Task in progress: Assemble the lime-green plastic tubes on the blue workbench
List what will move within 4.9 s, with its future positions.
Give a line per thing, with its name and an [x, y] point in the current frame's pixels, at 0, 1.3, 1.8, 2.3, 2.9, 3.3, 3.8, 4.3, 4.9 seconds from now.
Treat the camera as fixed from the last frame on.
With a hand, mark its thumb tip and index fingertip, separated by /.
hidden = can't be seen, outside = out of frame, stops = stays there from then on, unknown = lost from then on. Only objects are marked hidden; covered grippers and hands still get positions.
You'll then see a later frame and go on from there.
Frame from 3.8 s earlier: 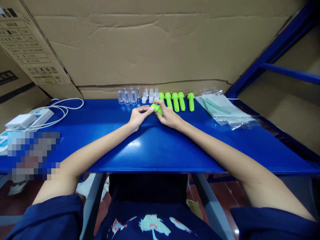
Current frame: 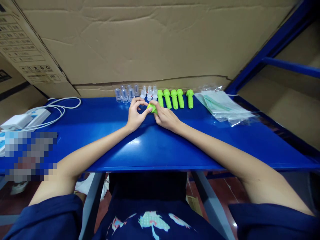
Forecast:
lime-green plastic tube with flared head: [155, 111] [157, 111] [158, 110] [158, 110] [158, 111] [158, 111] [158, 112] [158, 115] [155, 119]
left hand: [151, 108]/[148, 105] [151, 107]/[148, 106] [153, 106]/[148, 105] [151, 106]/[148, 105] [148, 102]/[152, 100] [146, 99]/[152, 101] [147, 100]/[149, 98] [147, 105]/[144, 105] [147, 108]/[145, 110]
right hand: [155, 113]/[149, 100] [155, 113]/[150, 102] [155, 111]/[151, 97] [155, 111]/[150, 97] [153, 112]/[149, 98] [149, 112]/[151, 102] [148, 112]/[149, 97] [152, 114]/[151, 98] [150, 117]/[148, 104]

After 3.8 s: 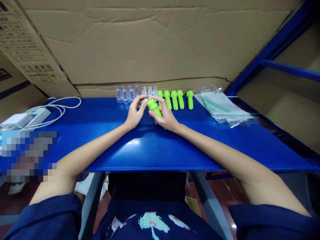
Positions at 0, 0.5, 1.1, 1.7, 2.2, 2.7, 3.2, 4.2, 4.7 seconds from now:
lime-green plastic tube with flared head: [158, 113] [158, 116] [155, 120] [155, 121] [155, 121] [155, 120] [155, 119] [155, 123] [154, 122]
left hand: [148, 100]/[149, 98] [148, 105]/[145, 106] [147, 108]/[146, 111] [146, 109]/[144, 111] [145, 111]/[144, 112] [146, 110]/[145, 112] [149, 106]/[148, 103] [149, 108]/[148, 109] [144, 107]/[145, 109]
right hand: [149, 112]/[150, 97] [152, 115]/[152, 98] [150, 118]/[148, 104] [150, 118]/[147, 105] [150, 118]/[147, 105] [150, 118]/[148, 105] [149, 115]/[150, 100] [150, 120]/[148, 106] [149, 119]/[147, 106]

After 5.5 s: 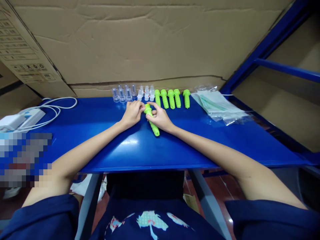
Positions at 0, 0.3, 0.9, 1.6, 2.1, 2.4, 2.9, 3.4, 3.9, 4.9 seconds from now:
left hand: [143, 108]/[144, 110] [146, 107]/[146, 108] [148, 109]/[153, 105] [148, 109]/[148, 98] [145, 104]/[148, 99] [143, 104]/[144, 101] [144, 104]/[143, 103] [147, 104]/[145, 103] stops
right hand: [147, 116]/[146, 104] [147, 115]/[148, 101] [148, 108]/[153, 97] [149, 107]/[154, 94] [149, 109]/[152, 94] [150, 109]/[150, 94] [152, 106]/[148, 98] stops

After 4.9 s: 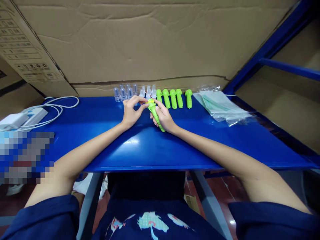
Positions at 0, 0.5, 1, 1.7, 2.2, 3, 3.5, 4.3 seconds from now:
right hand: [153, 105]/[149, 98] [153, 106]/[150, 99] [147, 113]/[150, 100] [147, 113]/[150, 100] [147, 111]/[150, 99] [147, 109]/[151, 97] [149, 107]/[155, 98] [148, 110]/[152, 112]

